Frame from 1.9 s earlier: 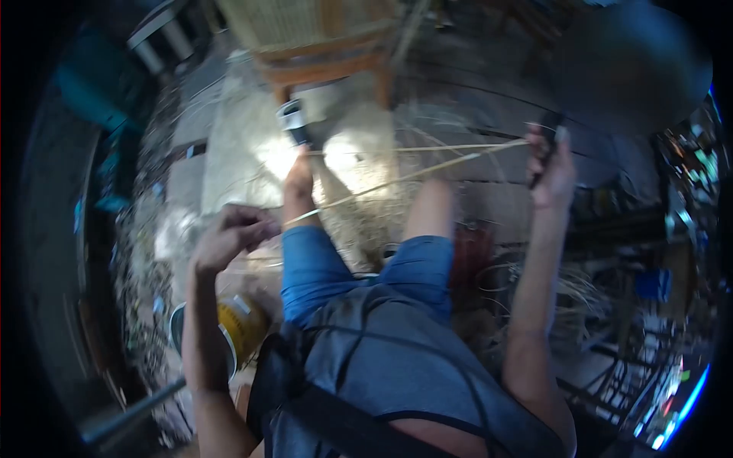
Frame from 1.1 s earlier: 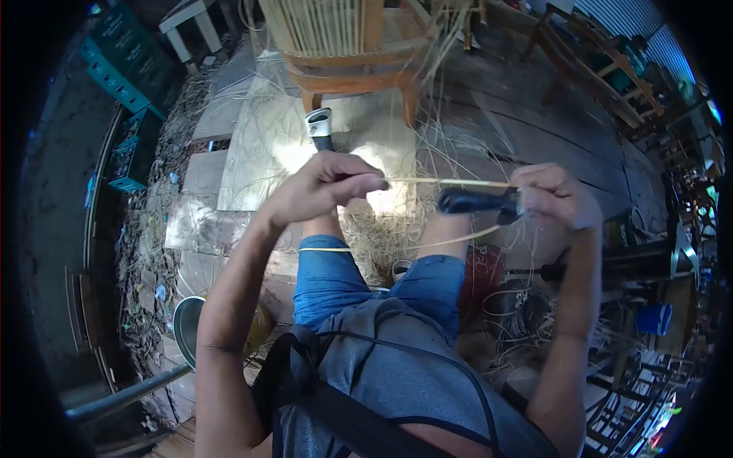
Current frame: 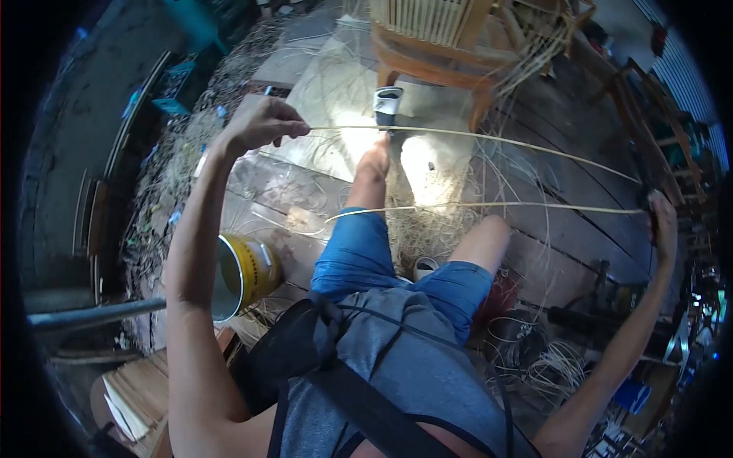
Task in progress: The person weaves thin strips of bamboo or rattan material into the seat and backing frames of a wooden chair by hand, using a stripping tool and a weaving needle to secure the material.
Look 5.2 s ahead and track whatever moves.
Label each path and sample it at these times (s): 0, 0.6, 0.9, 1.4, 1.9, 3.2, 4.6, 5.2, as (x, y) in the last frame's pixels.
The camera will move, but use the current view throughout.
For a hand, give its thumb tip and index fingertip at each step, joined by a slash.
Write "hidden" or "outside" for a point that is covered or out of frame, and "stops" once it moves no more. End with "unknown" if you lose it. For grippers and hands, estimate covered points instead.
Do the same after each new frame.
black stripping knife: (648, 206) (633, 235) (465, 215) (522, 151) (433, 230) (463, 164) (459, 169) (457, 176)
long thin rattan strip: (487, 137) (424, 109) (447, 213) (436, 199) (439, 217) (426, 219) (430, 217) (457, 202)
left hand: (305, 130)/(300, 131) (322, 153)/(334, 151) (429, 206)/(437, 206) (368, 231)/(366, 237) (427, 224)/(431, 220) (367, 262)/(366, 266) (401, 241)/(392, 247) (450, 199)/(440, 196)
right hand: (656, 195)/(648, 202) (636, 221)/(631, 219) (487, 216)/(462, 210) (535, 149)/(517, 150) (450, 236)/(454, 237) (480, 175)/(467, 187) (477, 180)/(464, 190) (475, 191)/(461, 208)

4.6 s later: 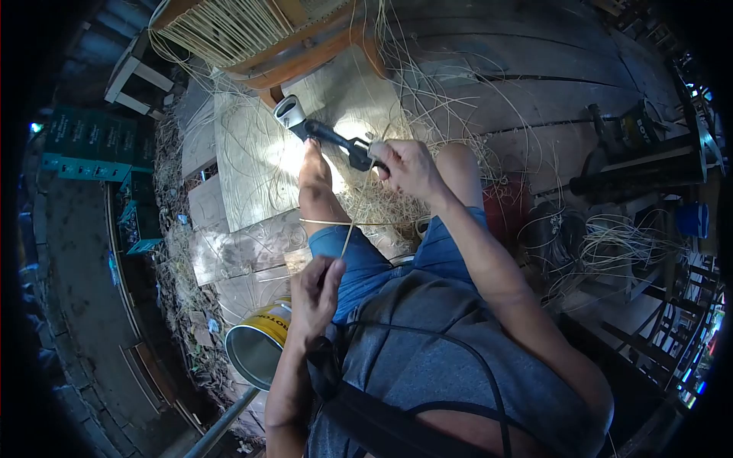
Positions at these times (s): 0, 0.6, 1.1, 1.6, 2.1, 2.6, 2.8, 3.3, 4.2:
black stripping knife: (353, 151) (352, 162) (405, 144) (426, 112) (376, 167) (388, 141) (377, 156) (454, 80) (374, 152)
long thin rattan strip: (354, 220) (371, 185) (401, 200) (382, 210) (389, 185) (394, 184) (390, 183) (403, 197) (388, 186)
left hand: (339, 263)/(339, 271) (360, 189)/(355, 189) (382, 233)/(373, 243) (313, 323)/(310, 327) (384, 196)/(378, 210) (375, 211)/(370, 190) (385, 190)/(389, 204) (328, 295)/(329, 299) (379, 205)/(375, 219)
right hand: (378, 147)/(375, 164) (377, 163)/(381, 186) (425, 137)/(420, 155) (446, 105)/(440, 127) (395, 162)/(397, 180) (411, 141)/(414, 159) (399, 160)/(399, 174) (473, 90)/(467, 106) (402, 158)/(412, 169)

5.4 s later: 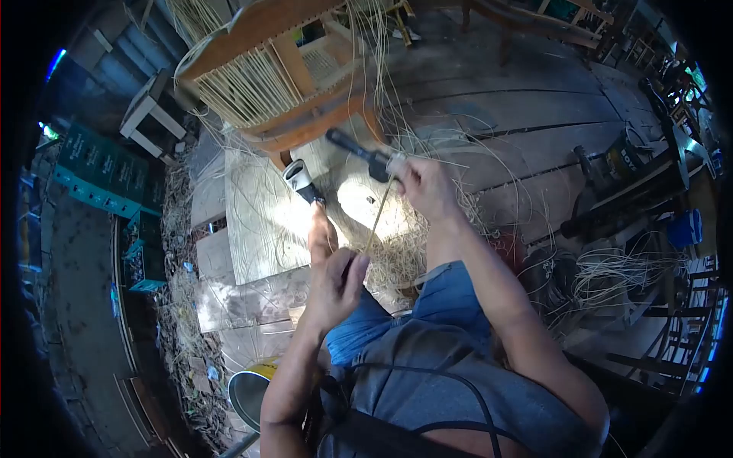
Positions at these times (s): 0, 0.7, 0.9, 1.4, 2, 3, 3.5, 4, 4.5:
black stripping knife: (373, 161) (378, 178) (383, 186) (411, 106) (399, 151) (304, 260) (347, 279) (359, 275) (359, 272)
long thin rattan strip: (379, 214) (400, 205) (399, 215) (381, 226) (425, 199) (394, 286) (380, 230) (369, 239) (345, 246)
left hand: (362, 259)/(356, 271) (396, 214)/(398, 216) (394, 230)/(395, 245) (325, 336)/(324, 347) (302, 290)/(305, 278) (250, 239)/(271, 245) (324, 243)/(328, 243) (339, 236)/(347, 240) (338, 237)/(347, 238)
right hand: (393, 166)/(399, 181) (402, 184)/(410, 199) (406, 193)/(417, 205) (433, 111)/(432, 124) (420, 155)/(420, 166) (447, 177)/(437, 180) (414, 194)/(396, 193) (382, 226)/(378, 229) (384, 221)/(379, 213)

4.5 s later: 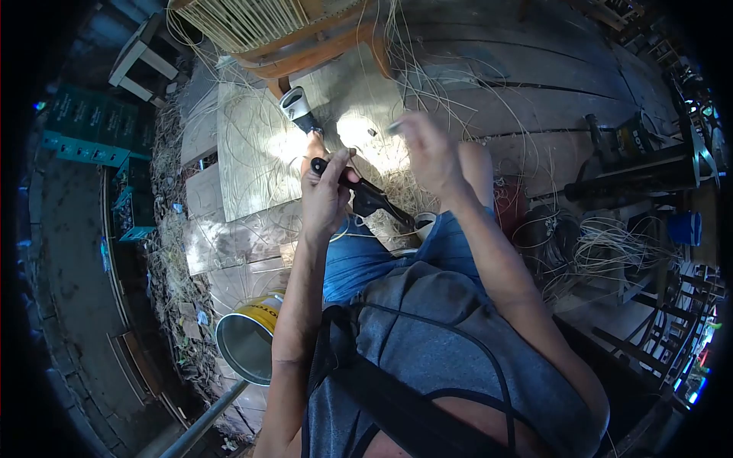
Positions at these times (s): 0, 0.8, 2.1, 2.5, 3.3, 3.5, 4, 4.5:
black stripping knife: (364, 197) (493, 235) hidden hidden hidden hidden hidden hidden
long thin rattan strip: (350, 166) (400, 140) (383, 179) (422, 116) (439, 159) (500, 45) (473, 29) (256, 121)
left hand: (343, 155)/(353, 157) (375, 123)/(375, 127) (364, 172)/(368, 163) (403, 117)/(401, 122) (413, 173)/(423, 152) (109, 124)/(118, 127) unknown
right hand: (398, 139)/(393, 131) (508, 237)/(494, 237) (571, 400)/(564, 400) (561, 400)/(555, 407) (466, 152)/(453, 132) (580, 66)/(567, 55) (588, 109)/(583, 100) (569, 101)/(571, 95)

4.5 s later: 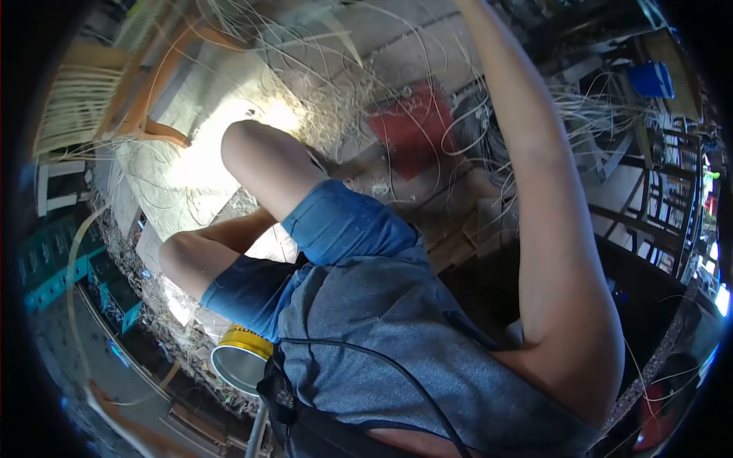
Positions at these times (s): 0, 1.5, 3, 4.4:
long thin rattan strip: (78, 246) (145, 169) (284, 101) (270, 332)
left hand: (91, 379)/(93, 379) (64, 360)/(60, 351) (160, 202)/(160, 194) (85, 235)/(94, 218)
right hand: outside (245, 116)/(246, 111) (332, 128)/(323, 130) (178, 236)/(181, 231)

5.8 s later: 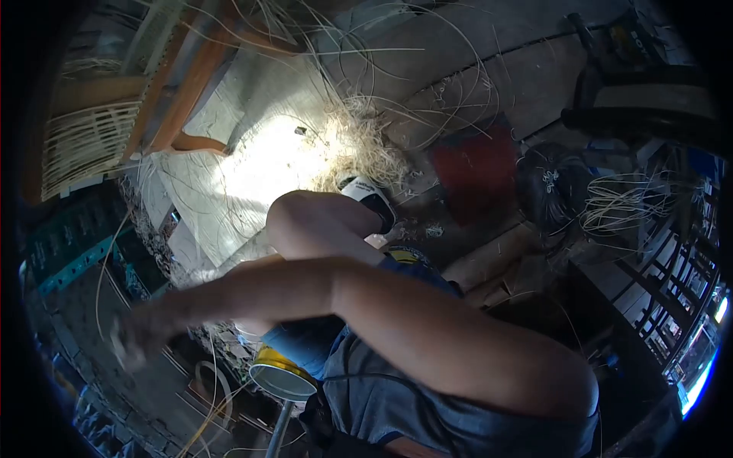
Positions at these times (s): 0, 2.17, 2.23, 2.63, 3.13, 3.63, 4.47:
long thin rattan strip: (105, 269) hidden hidden outside (186, 400) (177, 350) (169, 267)

